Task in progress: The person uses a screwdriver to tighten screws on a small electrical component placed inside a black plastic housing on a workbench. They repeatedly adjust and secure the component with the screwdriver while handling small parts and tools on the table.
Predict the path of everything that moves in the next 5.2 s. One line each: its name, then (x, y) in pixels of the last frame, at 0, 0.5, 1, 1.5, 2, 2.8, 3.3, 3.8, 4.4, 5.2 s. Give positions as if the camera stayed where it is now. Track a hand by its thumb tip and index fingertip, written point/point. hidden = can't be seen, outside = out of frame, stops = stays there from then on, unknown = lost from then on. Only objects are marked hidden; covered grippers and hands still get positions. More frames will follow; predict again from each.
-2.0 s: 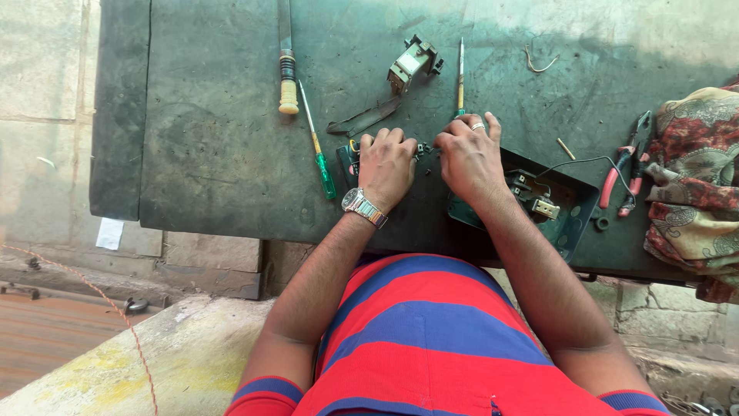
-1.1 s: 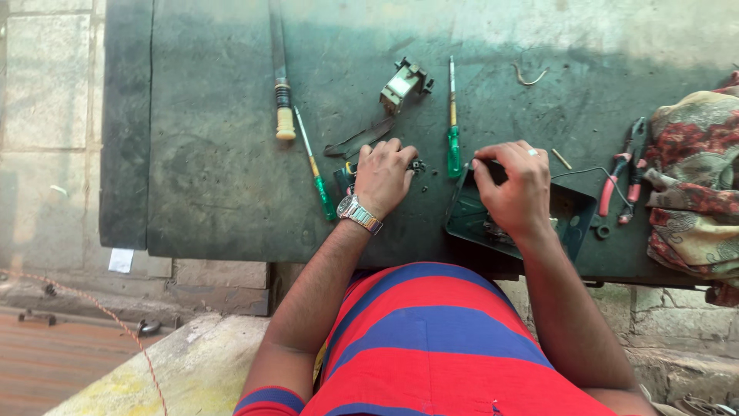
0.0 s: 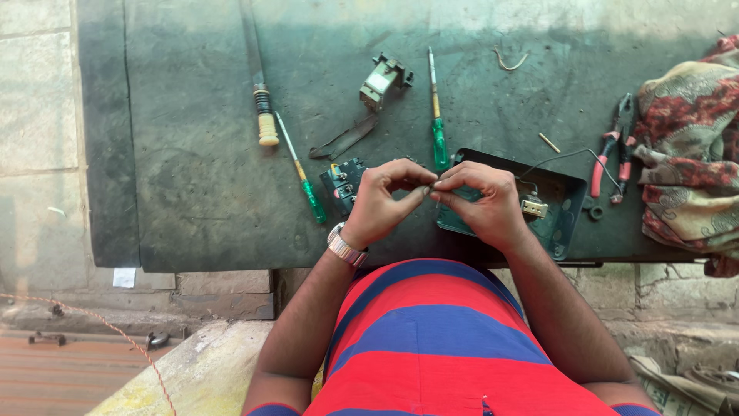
small metal terminal screw: (433, 187) (437, 213) (446, 207) (454, 206) (457, 192) (452, 174) (459, 171) stops
left hand: (427, 189)/(433, 179) (433, 219)/(431, 200) (438, 208)/(439, 197) (448, 204)/(444, 189) (452, 190)/(440, 172) (446, 180)/(440, 169) (451, 179)/(448, 168) (454, 176)/(455, 167) stops
right hand: (435, 197)/(440, 187) (442, 225)/(443, 213) (457, 217)/(460, 207) (461, 216)/(463, 205) (462, 196)/(461, 183) (462, 172)/(455, 165) (472, 173)/(466, 159) (468, 176)/(465, 168) (469, 176)/(468, 168) (471, 178)/(471, 169)

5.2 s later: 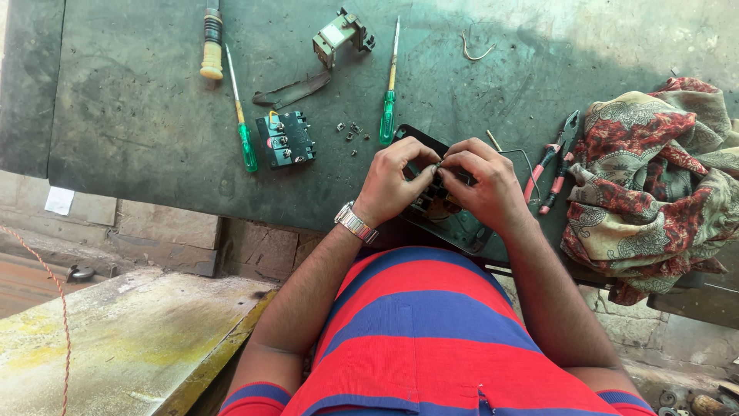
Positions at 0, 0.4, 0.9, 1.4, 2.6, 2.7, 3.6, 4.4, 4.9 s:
left hand: (432, 169)/(434, 161) (435, 164)/(435, 154) (426, 165)/(429, 154) (426, 164)/(430, 153) (425, 167)/(428, 156) (425, 167)/(428, 157) (424, 172)/(428, 160) (418, 167)/(421, 158) (322, 157)/(321, 154)

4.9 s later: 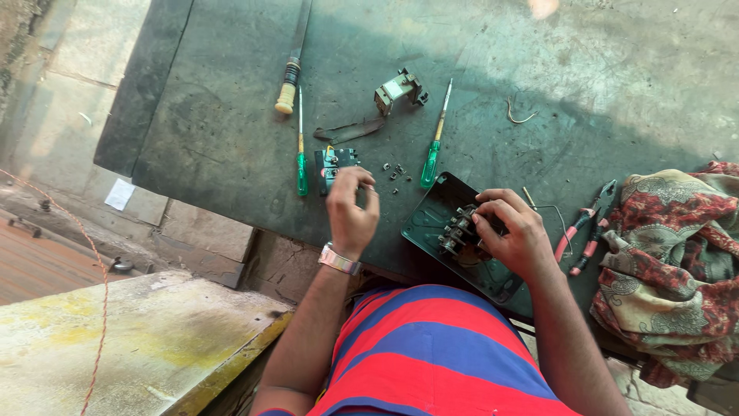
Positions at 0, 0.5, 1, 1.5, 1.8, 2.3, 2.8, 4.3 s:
black contactor block with yellow wire: (336, 165) (336, 165) (336, 165) (336, 165) (336, 165) (356, 189) (389, 210) (430, 212)
green-handled screwdriver: (438, 134) (438, 134) (438, 134) (438, 134) (438, 134) (450, 129) (504, 136) (515, 213)
black housing box with terminals: (470, 237) (470, 237) (474, 234) (466, 234) (470, 232) (470, 232) (470, 232) (446, 228)
left hand: (368, 185)/(368, 182) (408, 201)/(407, 194) (420, 201)/(423, 187) (422, 203)/(423, 188) (378, 201)/(361, 158) (357, 213)/(362, 157) (375, 242)/(395, 167) (414, 229)/(437, 179)
right hand: (476, 218)/(481, 213) (474, 216)/(480, 210) (474, 214)/(480, 210) (470, 215)/(483, 213) (481, 210)/(493, 210) (429, 167)/(450, 129) (512, 135)/(524, 132) (554, 225)/(593, 201)

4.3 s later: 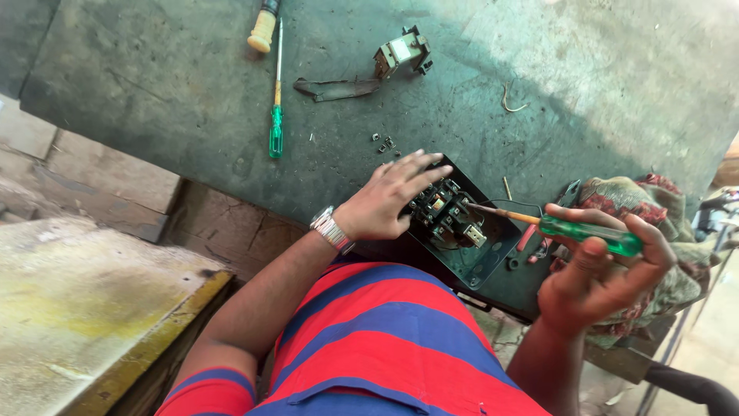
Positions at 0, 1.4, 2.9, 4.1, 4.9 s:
black contactor block with yellow wire: (433, 201) (451, 205) stops
green-handled screwdriver: (548, 224) (530, 208) (515, 204) (518, 210) (520, 198)
left hand: (405, 214)/(444, 166) (458, 252)/(444, 187) (458, 251)/(449, 187) (460, 253)/(450, 189) (464, 254)/(449, 187)
right hand: (596, 246)/(626, 225) (539, 204)/(581, 198) (553, 214)/(557, 183) (543, 206)/(537, 182) (574, 199)/(556, 180)

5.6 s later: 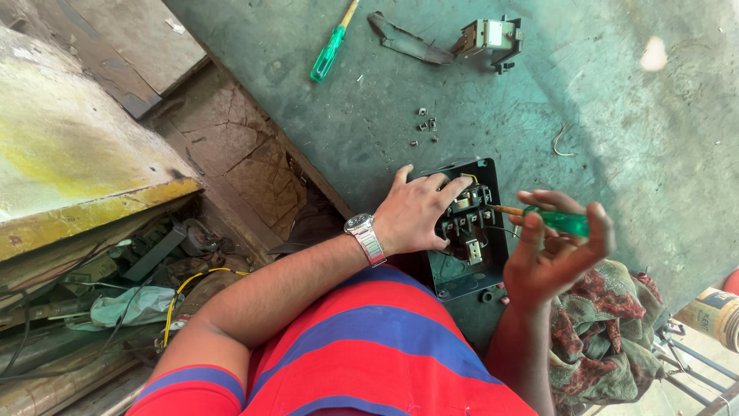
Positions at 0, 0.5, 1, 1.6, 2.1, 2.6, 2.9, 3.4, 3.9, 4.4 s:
green-handled screwdriver: (536, 215) (510, 236) (506, 231) (492, 220) (493, 232) (494, 229) (495, 233) (485, 234) (491, 228) (485, 232)
left hand: (446, 247)/(466, 178) (445, 238)/(414, 188) (445, 235)/(418, 191) (444, 238)/(423, 187) (445, 239)/(422, 187) (441, 238)/(423, 188) (443, 238)/(425, 187) (437, 238)/(420, 187) stops
right hand: (544, 213)/(591, 209) (515, 237)/(579, 235) (510, 226)/(578, 233) (529, 244)/(535, 209) (523, 247)/(539, 226) (527, 252)/(536, 230) (521, 254)/(532, 227) (512, 241)/(520, 223) (518, 234)/(521, 216) (506, 237)/(497, 223)

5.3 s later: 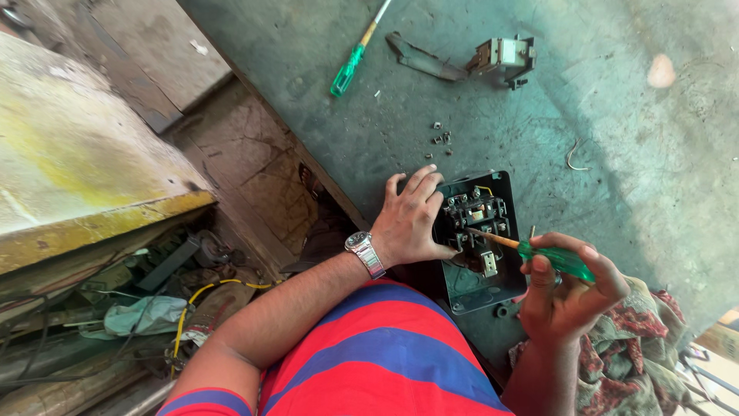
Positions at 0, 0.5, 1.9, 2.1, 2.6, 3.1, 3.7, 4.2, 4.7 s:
right hand: (538, 257)/(584, 259) (544, 249)/(592, 250) (547, 261)/(566, 239) (567, 269)/(578, 239) (545, 270)/(573, 240) (558, 262)/(576, 238) (563, 258)/(564, 238) (537, 271)/(540, 253) (566, 257)/(569, 235)

